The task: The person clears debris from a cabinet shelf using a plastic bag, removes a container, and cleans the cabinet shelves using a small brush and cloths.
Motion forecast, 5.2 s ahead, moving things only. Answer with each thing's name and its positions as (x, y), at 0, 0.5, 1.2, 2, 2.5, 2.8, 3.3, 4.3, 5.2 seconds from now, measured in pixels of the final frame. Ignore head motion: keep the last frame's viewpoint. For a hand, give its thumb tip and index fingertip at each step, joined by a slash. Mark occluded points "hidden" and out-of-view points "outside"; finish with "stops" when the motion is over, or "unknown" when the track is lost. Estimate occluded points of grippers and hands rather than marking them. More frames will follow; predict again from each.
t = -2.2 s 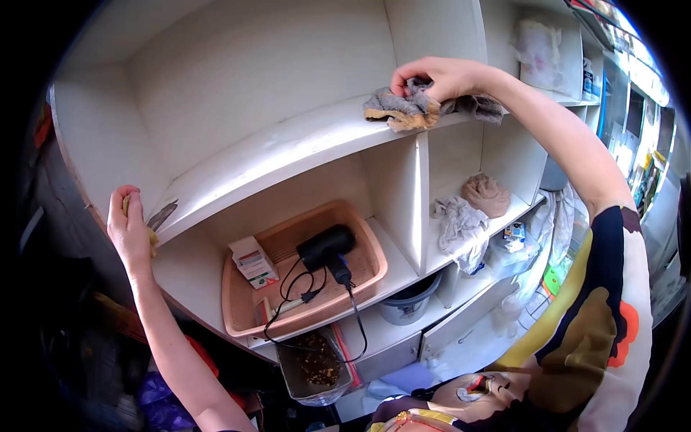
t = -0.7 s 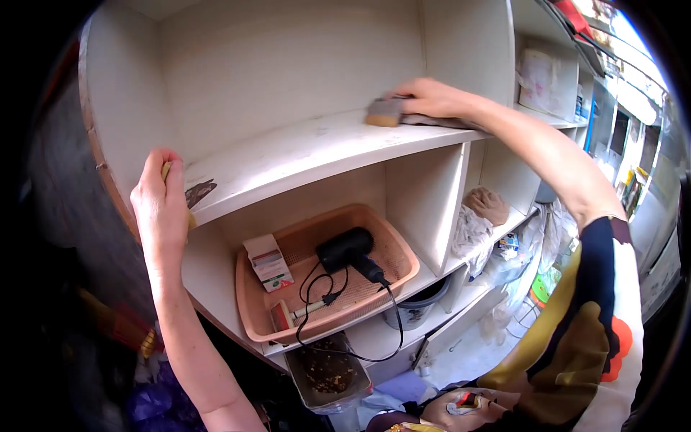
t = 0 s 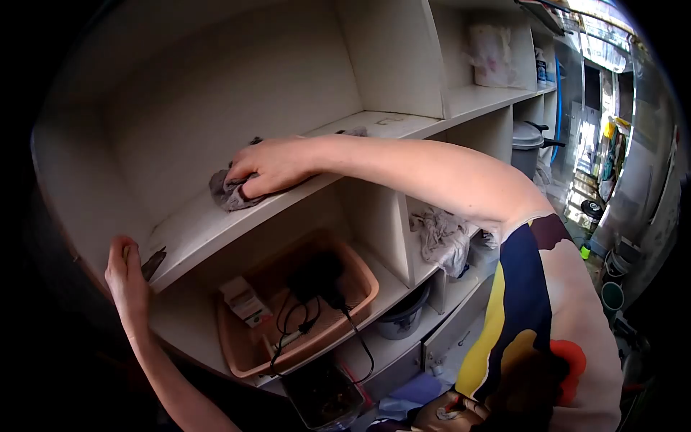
grey cloth with tan trim: (232, 190) (360, 117) (459, 104) (146, 268) (354, 127) (205, 215) (176, 247) (259, 169) (362, 99)
left hand: (128, 245)/(129, 245) (127, 246)/(127, 248) (129, 244)/(130, 243) (115, 243)/(120, 246) (107, 249)/(117, 252) (98, 256)/(112, 256) (115, 246)/(122, 253) (131, 236)/(136, 251) (128, 239)/(131, 252)
right hand: (248, 192)/(233, 181) (347, 121)/(340, 108) (462, 94)/(434, 76) (146, 267)/(147, 254) (376, 124)/(369, 115) (218, 211)/(216, 203) (206, 231)/(196, 221) (285, 161)/(278, 157) (368, 88)/(346, 84)

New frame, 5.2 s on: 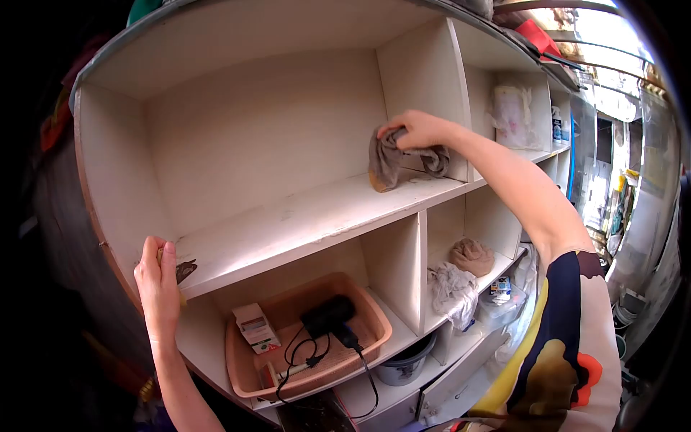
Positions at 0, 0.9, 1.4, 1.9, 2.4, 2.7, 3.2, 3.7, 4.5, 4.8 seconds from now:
grey cloth with tan trim: (397, 157) (374, 181) (215, 251) (241, 247) (217, 276) (217, 280) (205, 239) (205, 273) (214, 260) (176, 241)
small yellow cloth: (180, 297) (177, 292) (158, 298) (113, 322) (120, 330) (136, 329) (115, 364) (123, 370) (143, 343) (130, 359)
steel wool scourer: hidden hidden hidden (207, 245) (175, 263) (175, 268) (193, 207) (184, 211) stops
left hand: (166, 242)/(165, 255) (165, 242)/(164, 255) (124, 254)/(140, 261) (80, 292)/(93, 295) (88, 301)/(100, 304) (103, 297)/(114, 304) (83, 334)/(93, 338) (92, 339)/(102, 344) (111, 313)/(121, 318) (98, 329)/(110, 334)
right hand: (404, 148)/(384, 141) (334, 187)/(329, 178) (168, 266)/(159, 265) (195, 262)/(184, 256) (158, 280)/(156, 276) (156, 282)/(153, 276) (181, 220)/(182, 207) (153, 296)/(148, 290) (168, 269)/(164, 264) (149, 224)/(154, 216)

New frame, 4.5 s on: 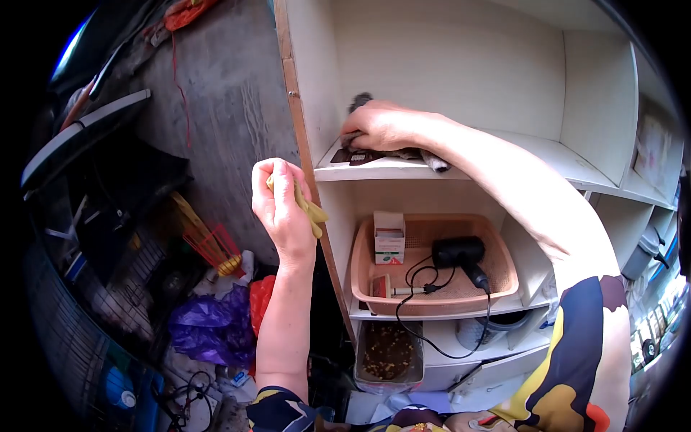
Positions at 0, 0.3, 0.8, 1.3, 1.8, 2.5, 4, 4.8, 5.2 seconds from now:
grey cloth with tan trim: (408, 153) (366, 123) (359, 136) (356, 137) (358, 147) (368, 146) (575, 180) (370, 171) (414, 164)
small yellow cloth: (308, 207) (278, 222) (255, 234) (258, 248) (239, 264) (330, 246) hidden (356, 68) (384, 72)
steel wool scourer: (361, 103) (361, 103) (361, 103) (361, 103) (361, 103) (361, 103) (589, 138) (365, 105) (409, 109)
left hand: (278, 165)/(290, 173) (248, 178)/(261, 188) (223, 185)/(237, 194) (227, 199)/(241, 208) (206, 217)/(222, 223) (285, 185)/(301, 198) (410, 123)/(402, 123) (359, 63)/(359, 43) (377, 58)/(374, 38)
right hand: (353, 145)/(345, 140) (340, 97)/(343, 93) (331, 109)/(335, 94) (334, 114)/(336, 101) (323, 115)/(325, 98) (375, 152)/(365, 140) (596, 204)/(600, 190) (383, 183)/(363, 172) (422, 171)/(408, 158)

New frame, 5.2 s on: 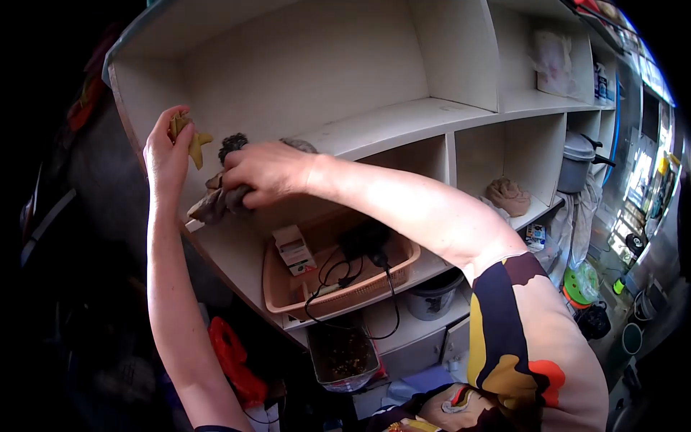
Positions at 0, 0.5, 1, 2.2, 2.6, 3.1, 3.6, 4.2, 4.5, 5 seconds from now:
grey cloth with tan trim: (225, 199) (401, 109) (430, 105) outside (409, 36) (437, 80) (450, 36) (257, 7) (165, 75) (372, 0)
small yellow cloth: (190, 136) (249, 157) (258, 161) stops
steel wool scourer: (233, 146) (335, 103) (413, 84) (440, 52) (416, 108) stops
left hand: (189, 123)/(184, 107) (255, 163)/(254, 141) (423, 92)/(411, 73) outside (409, 18)/(400, 15) (444, 88)/(430, 81) (439, 36)/(440, 34) outside (150, 52)/(159, 36) outside
right hand: (246, 196)/(234, 190) (403, 103)/(390, 94) (489, 13)/(482, 6) (496, 37)/(489, 27) (493, 38)/(488, 29) (495, 39)/(487, 31) (498, 40)/(489, 32) (500, 42)/(495, 35) (485, 48)/(496, 30) (488, 48)/(497, 32)

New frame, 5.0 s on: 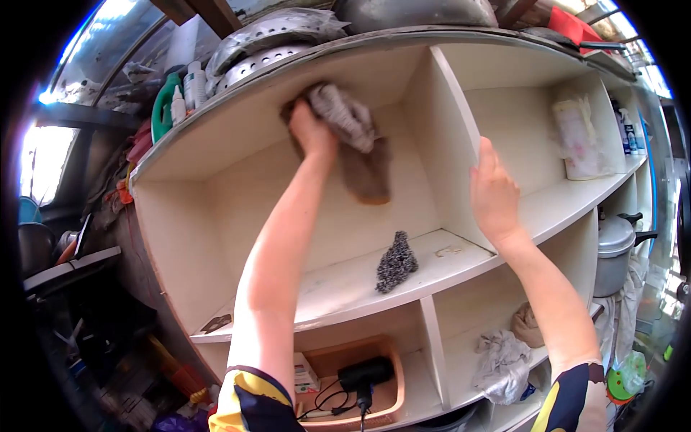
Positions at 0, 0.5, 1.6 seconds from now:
grey cloth with tan trim: (348, 135) (395, 127) (405, 163)
left hand: (315, 97)/(313, 90) (328, 71)/(338, 65) (387, 145)/(390, 125)

